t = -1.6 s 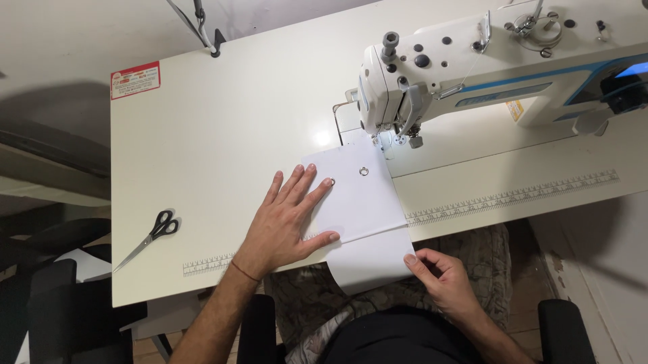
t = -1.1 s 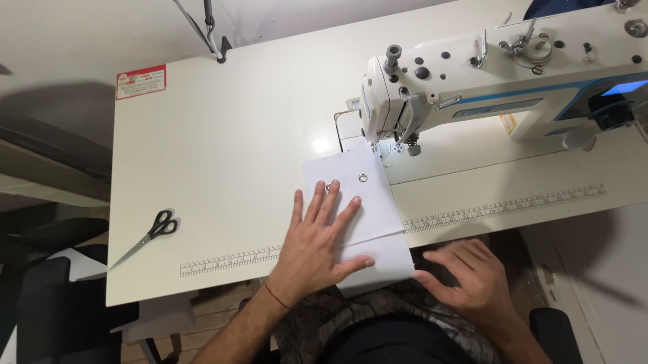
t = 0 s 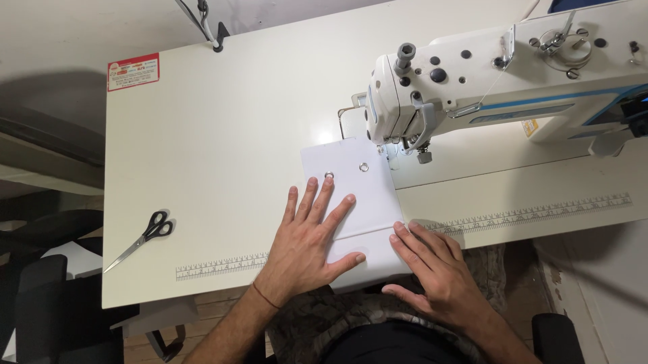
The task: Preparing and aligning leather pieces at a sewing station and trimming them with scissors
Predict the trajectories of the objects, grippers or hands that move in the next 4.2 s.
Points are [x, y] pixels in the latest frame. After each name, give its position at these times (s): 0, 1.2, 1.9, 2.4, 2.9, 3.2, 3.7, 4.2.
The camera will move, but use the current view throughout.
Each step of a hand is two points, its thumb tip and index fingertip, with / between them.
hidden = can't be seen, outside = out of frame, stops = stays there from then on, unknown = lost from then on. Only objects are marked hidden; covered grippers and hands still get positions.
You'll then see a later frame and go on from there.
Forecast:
white leather panel with two eyelets: [356, 214] [351, 198] [348, 189] [348, 182] [346, 176] stops
left hand: [365, 257]/[353, 196] [348, 238]/[334, 179] [344, 225]/[329, 166] [341, 217]/[326, 157] [337, 208]/[323, 149] [335, 202]/[322, 144] [333, 194]/[320, 137] [334, 200]/[321, 141]
right hand: [382, 288]/[393, 237] [382, 284]/[390, 234] [383, 283]/[391, 234] [423, 266]/[434, 216] [561, 178]/[631, 140] [537, 186]/[585, 144] [547, 182]/[576, 156] [549, 184]/[587, 149]

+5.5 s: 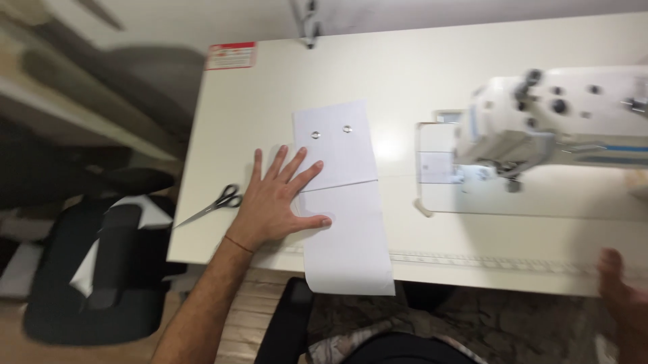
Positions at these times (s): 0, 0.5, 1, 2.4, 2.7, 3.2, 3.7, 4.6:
white leather panel with two eyelets: [341, 194] [324, 207] [324, 207] [332, 201] [329, 201] [325, 198] [318, 199] [311, 197]
black-handled scissors: [215, 205] [204, 217] [338, 263] [423, 222] [419, 209] [416, 215] [420, 238] [412, 272]
left hand: [327, 225]/[321, 164] [203, 226]/[200, 217] [328, 269]/[332, 262] [352, 137]/[337, 117] [347, 141]/[332, 123] [341, 133]/[323, 115] [333, 135]/[322, 117] [345, 200]/[355, 208]

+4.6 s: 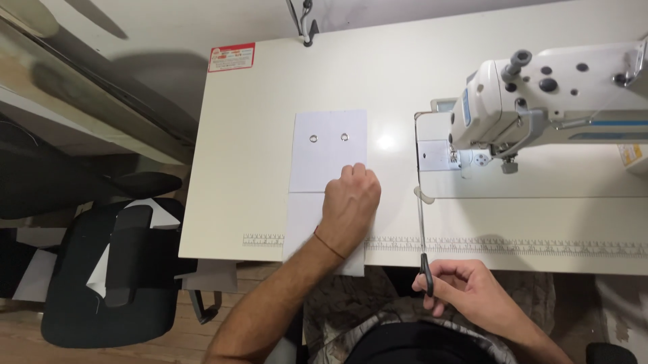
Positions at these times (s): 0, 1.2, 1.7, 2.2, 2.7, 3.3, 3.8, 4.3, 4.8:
white leather panel with two eyelets: [322, 187] [342, 205] [345, 205] [346, 207] [342, 197] [338, 199] [356, 196] stops
black-handled scissors: [423, 255] [423, 210] [412, 198] [397, 196] [461, 220] [346, 227] [382, 203] [372, 256] [350, 235]
left hand: [355, 189]/[365, 196] [372, 177]/[355, 181] [376, 179]/[374, 188] [375, 172]/[376, 183] [186, 221]/[158, 200] [302, 203]/[297, 203] [257, 214]/[241, 191] [317, 209]/[316, 222] [323, 216]/[320, 221]
right hand: [422, 281]/[415, 291] [444, 236]/[461, 234] [432, 220]/[453, 218] [415, 208]/[436, 208] [478, 247]/[484, 248] [356, 253]/[361, 245] [396, 227]/[390, 230] [382, 274]/[383, 294] [355, 248]/[366, 269]

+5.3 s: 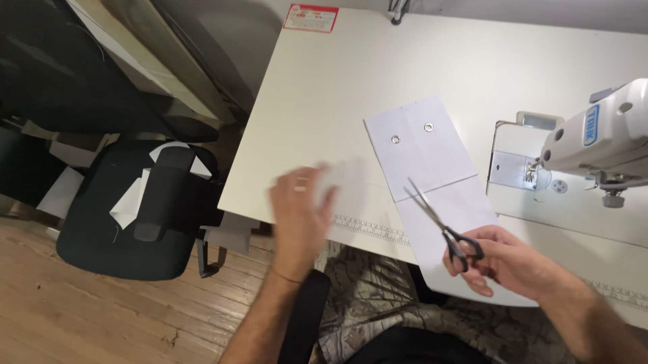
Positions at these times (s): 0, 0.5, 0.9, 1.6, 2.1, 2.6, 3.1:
black-handled scissors: [443, 230] [438, 234] [456, 225] [445, 229] [433, 227] [449, 240] [548, 222]
left hand: [337, 189]/[324, 169] [395, 198]/[391, 199] [399, 200]/[394, 198] [398, 194]/[395, 194] [397, 194]/[391, 195] [384, 230]/[387, 186] [420, 249]/[408, 212]
right hand: [461, 247]/[459, 272] [451, 249]/[458, 277] [469, 251]/[493, 254] [466, 252]/[490, 253] [451, 245]/[477, 246] [463, 265]/[464, 265] [524, 251]/[514, 245]

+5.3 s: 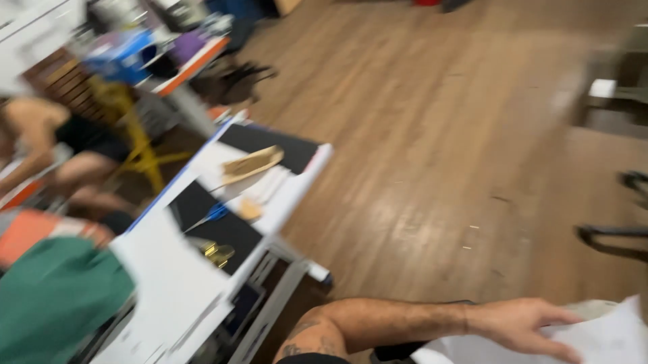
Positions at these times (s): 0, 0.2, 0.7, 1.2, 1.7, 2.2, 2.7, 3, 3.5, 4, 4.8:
white leather panel with two eyelets: hidden hidden hidden [318, 354] [309, 344] [291, 288] outside hidden hidden hidden outside
black leather panel: [215, 227] [215, 227] [215, 227] [79, 321] [62, 341] outside [328, 349] outside outside outside outside
left hand: [570, 357]/[582, 330] [455, 292]/[476, 263] [183, 311]/[167, 300] [130, 319]/[129, 318] [66, 316]/[55, 307] outside [346, 318]/[327, 311] [393, 327]/[392, 301] outside outside outside

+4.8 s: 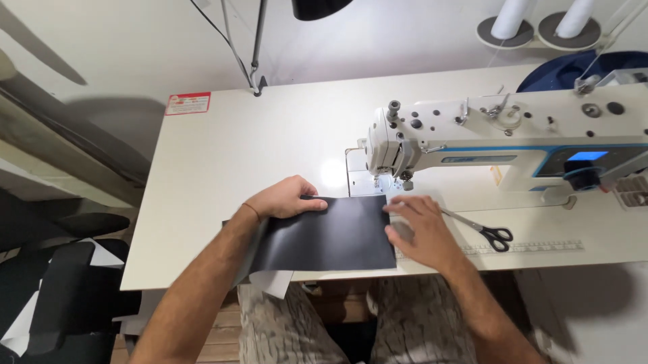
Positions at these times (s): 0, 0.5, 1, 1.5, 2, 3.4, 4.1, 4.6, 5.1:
white leather panel with two eyelets: [271, 282] [268, 280] [270, 281] [270, 280] [267, 276] [268, 265] [265, 259] [269, 254] [268, 250]
black leather panel: [316, 236] [306, 239] [305, 239] [305, 238] [311, 234] [312, 219] [299, 216] [300, 214] [300, 210]
left hand: [325, 208]/[316, 213] [320, 208]/[309, 216] [318, 207]/[308, 215] [319, 207]/[308, 215] [325, 201]/[313, 208] [322, 190]/[306, 195] [378, 223]/[379, 194] stops
right hand: [391, 229]/[387, 208] [385, 210]/[380, 186] [377, 213]/[373, 192] [361, 199]/[363, 175] [379, 205]/[374, 182] [376, 216]/[377, 192] [465, 197]/[476, 177] [506, 218]/[522, 195] [513, 216]/[541, 194]

